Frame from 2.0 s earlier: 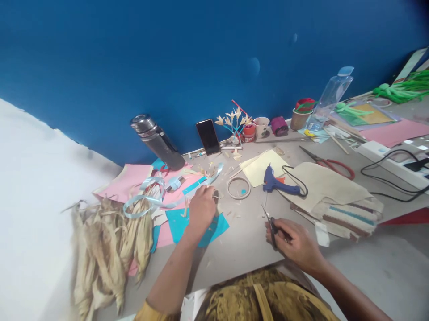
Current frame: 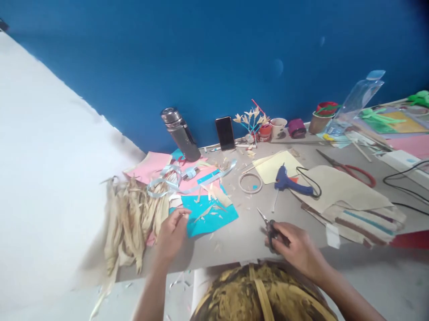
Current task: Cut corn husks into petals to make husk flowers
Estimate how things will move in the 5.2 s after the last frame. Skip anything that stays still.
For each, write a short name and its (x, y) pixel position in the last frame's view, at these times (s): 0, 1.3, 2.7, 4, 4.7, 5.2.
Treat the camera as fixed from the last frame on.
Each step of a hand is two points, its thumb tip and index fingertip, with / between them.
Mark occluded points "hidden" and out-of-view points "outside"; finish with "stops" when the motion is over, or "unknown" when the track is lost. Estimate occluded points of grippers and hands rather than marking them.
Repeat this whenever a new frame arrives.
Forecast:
black-handled scissors: (269, 227) (255, 241) stops
small pale corn husk strip: (184, 213) (234, 207) (239, 229) (242, 235) (245, 241) (240, 233)
left hand: (185, 214)/(189, 213) (233, 206)/(229, 200) (242, 232)/(239, 236) (252, 240)/(246, 242) (238, 233)/(243, 241) (232, 227)/(243, 228)
right hand: (272, 236)/(273, 239) (238, 212)/(241, 221) (245, 225)/(249, 238) (247, 233)/(254, 244) (251, 239)/(259, 249) (248, 230)/(254, 240)

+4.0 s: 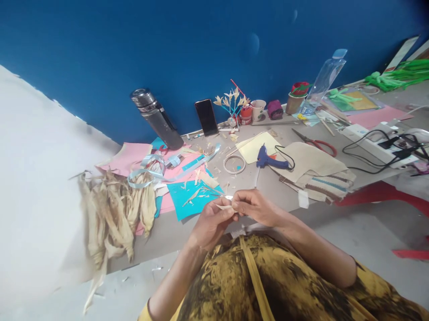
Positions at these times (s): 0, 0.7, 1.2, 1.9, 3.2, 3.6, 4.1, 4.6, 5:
small pale corn husk strip: (227, 208) (229, 212) (224, 206) (228, 208) (229, 206) (230, 210) (228, 208) (227, 204) (226, 198)
left hand: (234, 210)/(230, 214) (222, 206)/(228, 213) (216, 202)/(227, 203) (230, 208)/(225, 215) (233, 205)/(227, 210) (235, 213)/(228, 217) (218, 203)/(213, 213) (225, 203)/(221, 208) (222, 200)/(223, 204)
right hand: (230, 205)/(238, 214) (234, 209)/(242, 218) (231, 202)/(238, 211) (231, 213)/(236, 208) (241, 207)/(240, 200) (240, 212)/(242, 203) (239, 209)/(244, 200) (236, 207)/(243, 201) (234, 203)/(241, 198)

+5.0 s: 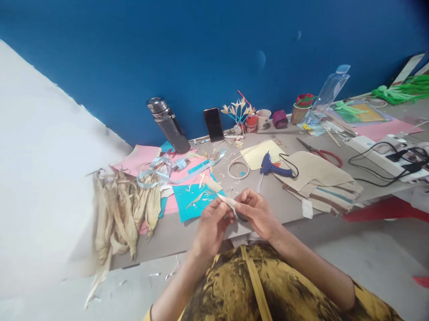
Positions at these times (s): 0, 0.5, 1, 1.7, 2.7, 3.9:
black-handled scissors: (240, 215) (238, 209) (237, 205) (247, 202) (246, 214) (240, 207)
small pale corn husk strip: (229, 202) (221, 192) (209, 193) (204, 193) (213, 195) (214, 191)
left hand: (225, 203)/(226, 207) (226, 197)/(224, 202) (208, 195)/(206, 199) (198, 196)/(194, 201) (216, 194)/(209, 192) (214, 192)/(205, 194)
right hand: (237, 206)/(244, 203) (227, 200)/(235, 201) (243, 213)/(243, 207) (247, 219)/(243, 213) (248, 232)/(253, 230) (245, 221)/(241, 223)

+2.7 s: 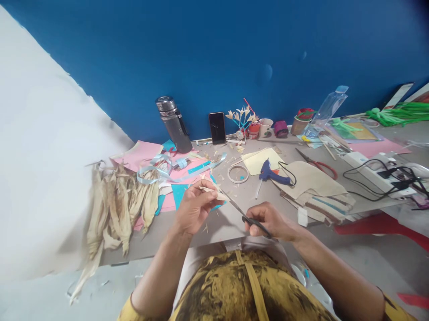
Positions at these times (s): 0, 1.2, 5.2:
black-handled scissors: (245, 217) (241, 209) (293, 204)
left hand: (219, 194)/(212, 191) (217, 191)/(207, 193) (240, 222)/(250, 225)
right hand: (246, 234)/(251, 233) (245, 222)/(240, 226) (285, 208)/(282, 211)

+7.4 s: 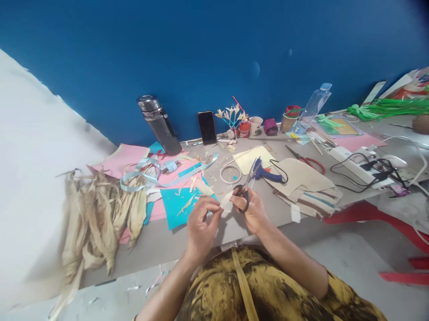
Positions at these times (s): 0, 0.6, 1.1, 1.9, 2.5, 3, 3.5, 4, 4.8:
black-handled scissors: (245, 188) (245, 191) (245, 193) (239, 195) (234, 218) (232, 217) (249, 198) (249, 197) (237, 221)
small pale corn husk strip: (227, 202) (231, 206) (229, 204) (227, 218) (225, 190) (218, 196) (229, 205) (230, 203) (225, 202)
left hand: (220, 209)/(220, 215) (229, 217)/(221, 220) (227, 210)/(222, 217) (226, 207)/(219, 210) (219, 194)/(211, 197) (221, 197)/(213, 201) (232, 206)/(223, 202) (233, 209)/(227, 213) (225, 206)/(221, 210)
right hand: (230, 198)/(234, 194) (231, 202)/(234, 199) (232, 203)/(234, 200) (229, 208)/(232, 201) (231, 235)/(230, 231) (224, 231)/(235, 236) (234, 209)/(235, 204) (233, 204)/(234, 201) (235, 235)/(239, 240)

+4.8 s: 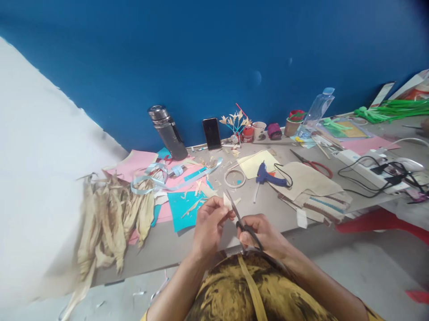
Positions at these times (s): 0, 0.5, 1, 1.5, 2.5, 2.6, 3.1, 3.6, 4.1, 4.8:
black-handled scissors: (241, 223) (241, 222) (252, 206) (256, 203) (242, 226) (243, 226) (242, 228) (253, 205) (247, 203) hidden
small pale corn husk strip: (228, 202) (229, 202) (231, 205) (234, 216) (227, 211) (228, 212) (229, 217) (230, 207) (235, 213) (224, 200)
left hand: (229, 208)/(225, 212) (229, 208)/(225, 212) (226, 208)/(223, 208) (230, 213)/(224, 205) (229, 213)/(224, 214) (229, 213)/(225, 215) (229, 215)/(224, 218) (229, 207)/(225, 211) (233, 215)/(230, 214) (230, 205)/(222, 202)
right hand: (239, 236)/(243, 243) (234, 238)/(246, 243) (247, 215)/(243, 223) (244, 216)/(241, 210) (246, 241)/(248, 248) (246, 242)/(249, 248) (242, 243)/(252, 249) (240, 220)/(239, 213) (241, 222)/(242, 216) unknown

